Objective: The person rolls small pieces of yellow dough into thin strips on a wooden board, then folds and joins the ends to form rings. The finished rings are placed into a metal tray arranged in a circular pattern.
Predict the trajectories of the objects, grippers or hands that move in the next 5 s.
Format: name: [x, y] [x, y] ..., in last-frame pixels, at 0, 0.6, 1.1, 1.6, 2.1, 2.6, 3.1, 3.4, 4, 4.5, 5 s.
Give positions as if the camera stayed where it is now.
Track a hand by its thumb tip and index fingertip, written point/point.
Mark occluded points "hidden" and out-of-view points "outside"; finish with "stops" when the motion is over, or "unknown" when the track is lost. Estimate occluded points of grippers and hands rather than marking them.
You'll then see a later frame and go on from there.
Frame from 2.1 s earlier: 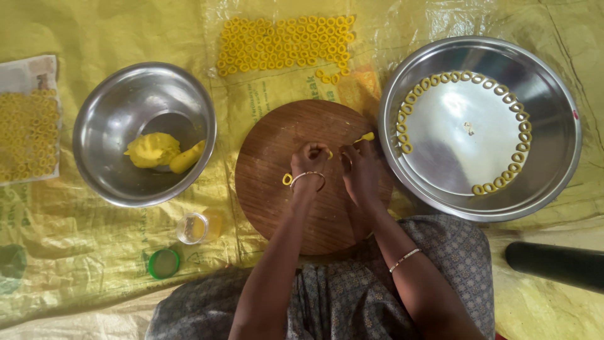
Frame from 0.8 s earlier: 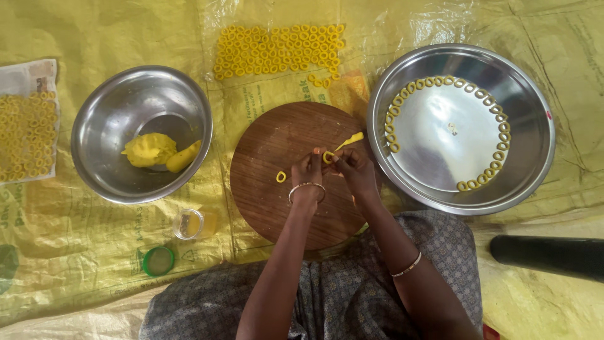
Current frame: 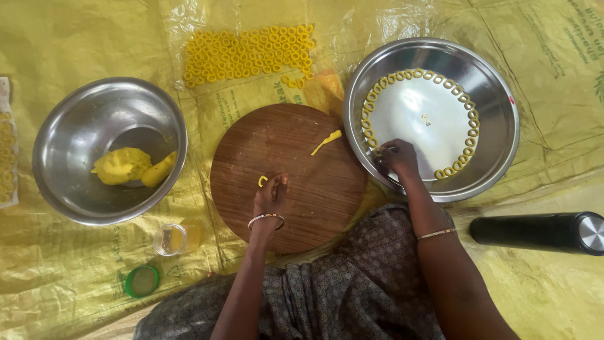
steel tray: [431, 120] [431, 120] [431, 120] [431, 120] [431, 120] [431, 120] [431, 120] [431, 120] [438, 115] [449, 119] [451, 118]
yellow dough ring: [263, 180] [263, 180] [263, 180] [275, 180] [350, 158] [371, 158] [388, 159] [388, 157] [389, 155] hidden hidden
left hand: [285, 180]/[285, 177] [281, 180]/[283, 176] [254, 181]/[255, 176] [272, 179]/[271, 175] [347, 161]/[345, 157] [349, 175]/[344, 164] [339, 176]/[335, 167] [343, 178]/[340, 171] [391, 175]/[360, 158] [383, 164]/[354, 140] [382, 159]/[355, 135]
right hand: [381, 151]/[382, 150] [387, 151]/[387, 149] [391, 144]/[391, 140] [307, 180]/[303, 165] [359, 158]/[355, 155] [395, 156]/[392, 157] [394, 154]/[392, 155] [396, 154]/[393, 153] [398, 154]/[395, 153] [396, 152]/[393, 144] [395, 151]/[389, 144]

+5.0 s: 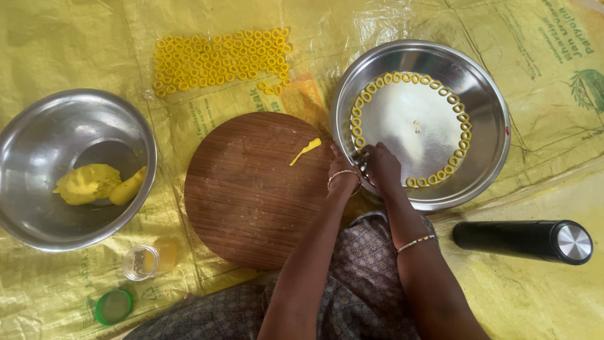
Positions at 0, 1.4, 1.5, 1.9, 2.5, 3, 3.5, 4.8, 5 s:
yellow dough strip: [306, 149] [306, 148] [309, 149] [249, 195] [252, 194] [248, 191] [251, 189] [256, 190] [255, 183]
left hand: [356, 167]/[328, 142] [205, 214]/[201, 203] [203, 214]/[198, 201] [196, 210]/[189, 197] [200, 206]/[194, 195] [198, 206]/[192, 194] [205, 205]/[200, 193] stops
right hand: [369, 158]/[362, 151] [318, 156]/[303, 144] [312, 158]/[305, 145] [260, 204]/[248, 196] [259, 215]/[246, 194] [243, 219]/[243, 188] [240, 218]/[241, 184] [247, 222]/[251, 187] [243, 208]/[246, 174]

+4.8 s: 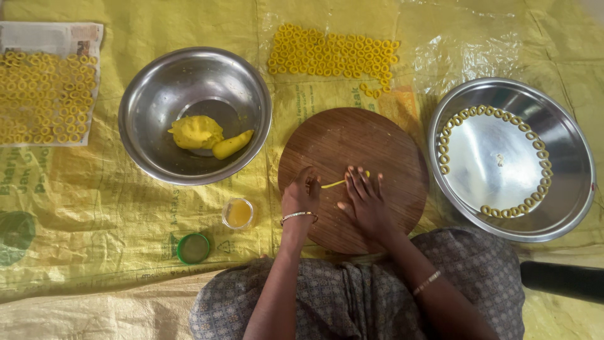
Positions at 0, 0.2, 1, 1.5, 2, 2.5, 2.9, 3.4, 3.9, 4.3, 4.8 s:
yellow dough strip: [345, 180] [345, 175] [348, 183] [351, 184] [352, 184] [351, 176] [355, 179] [356, 180] [356, 180] [356, 175] [357, 174]
right hand: [340, 206]/[349, 176] [338, 192]/[346, 163] [346, 209]/[357, 180] [352, 210]/[361, 180] [353, 209]/[364, 180] [359, 196]/[363, 168] [355, 206]/[364, 175] [356, 206]/[367, 176] [359, 208]/[371, 178] [360, 198]/[371, 168] [364, 195]/[374, 167]

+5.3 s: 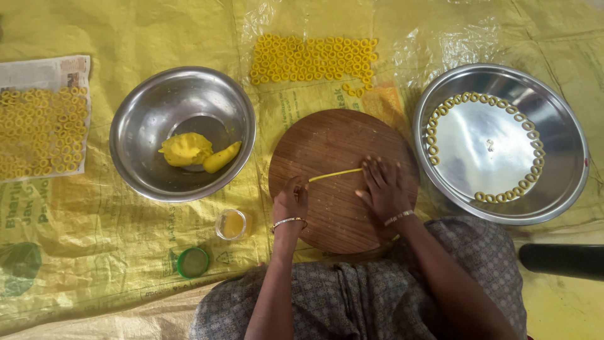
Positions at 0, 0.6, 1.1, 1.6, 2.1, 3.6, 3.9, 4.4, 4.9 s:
right hand: [357, 193]/[366, 163] [359, 198]/[371, 168] [372, 178]/[370, 156] [358, 195]/[371, 164] [357, 198]/[374, 164] [365, 195]/[383, 162] [364, 181]/[380, 148] [368, 181]/[382, 151] [369, 179]/[383, 147]

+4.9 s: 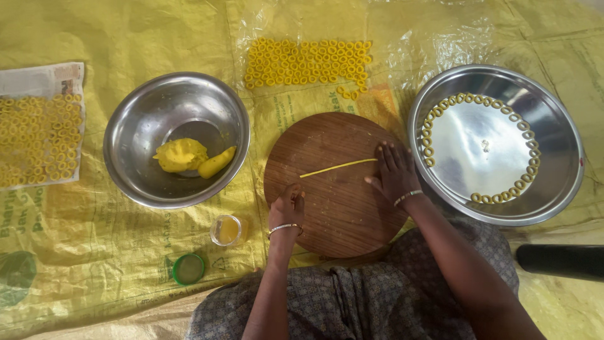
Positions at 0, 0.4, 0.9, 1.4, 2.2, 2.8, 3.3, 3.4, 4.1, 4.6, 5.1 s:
yellow dough strip: [347, 164] [348, 168] [353, 169] [357, 167] [357, 168] [365, 168] [368, 168] [368, 167] [360, 171] stops
yellow dough ring: hidden hidden hidden hidden hidden [341, 183] [331, 183] [326, 186] [313, 181] [304, 178] [303, 178]
left hand: [303, 193]/[297, 185] [301, 196]/[297, 189] [311, 179]/[308, 169] [331, 179]/[328, 180] [331, 177]/[328, 176] [336, 181]/[333, 178] [330, 183]/[327, 178] [327, 183]/[325, 181] [309, 191]/[311, 183] [296, 183]/[296, 173] [293, 183]/[290, 179]
right hand: [367, 180]/[381, 147] [391, 169]/[384, 147] [367, 191]/[358, 180] [340, 197]/[339, 186] [346, 184]/[343, 180] [341, 185]/[339, 182] [337, 188]/[337, 180] [337, 189]/[337, 181] [349, 185]/[348, 178] [362, 180]/[356, 178] [361, 182]/[355, 180]

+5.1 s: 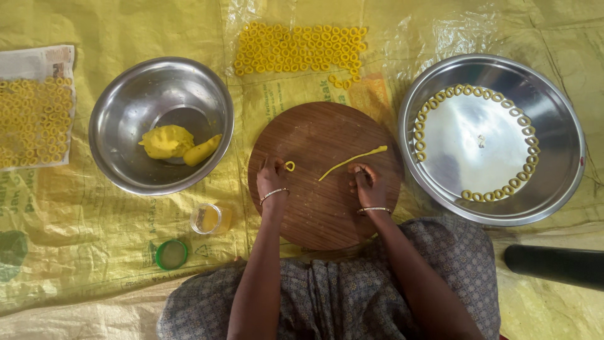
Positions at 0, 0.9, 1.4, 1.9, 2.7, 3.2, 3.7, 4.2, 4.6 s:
yellow dough strip: [352, 160] [363, 152] [361, 154] [365, 154] [368, 155] [376, 153] [375, 151] [365, 156] [365, 154]
yellow dough ring: hidden hidden hidden hidden [344, 168] [341, 164] [325, 171] [318, 181] [313, 181]
left hand: [285, 168]/[281, 164] [336, 161]/[334, 160] [340, 158]/[339, 159] [340, 158]/[339, 161] [344, 163]/[343, 162] [343, 165]/[339, 155] [324, 164]/[322, 160] [318, 174]/[314, 174] [307, 183]/[314, 172]
right hand: [356, 169]/[350, 167] [355, 172]/[353, 168] [353, 173]/[351, 168] [354, 166]/[353, 160] [349, 168]/[348, 162] [350, 166]/[346, 158] [345, 172]/[342, 162] [342, 177]/[344, 170] [356, 169]/[357, 160]

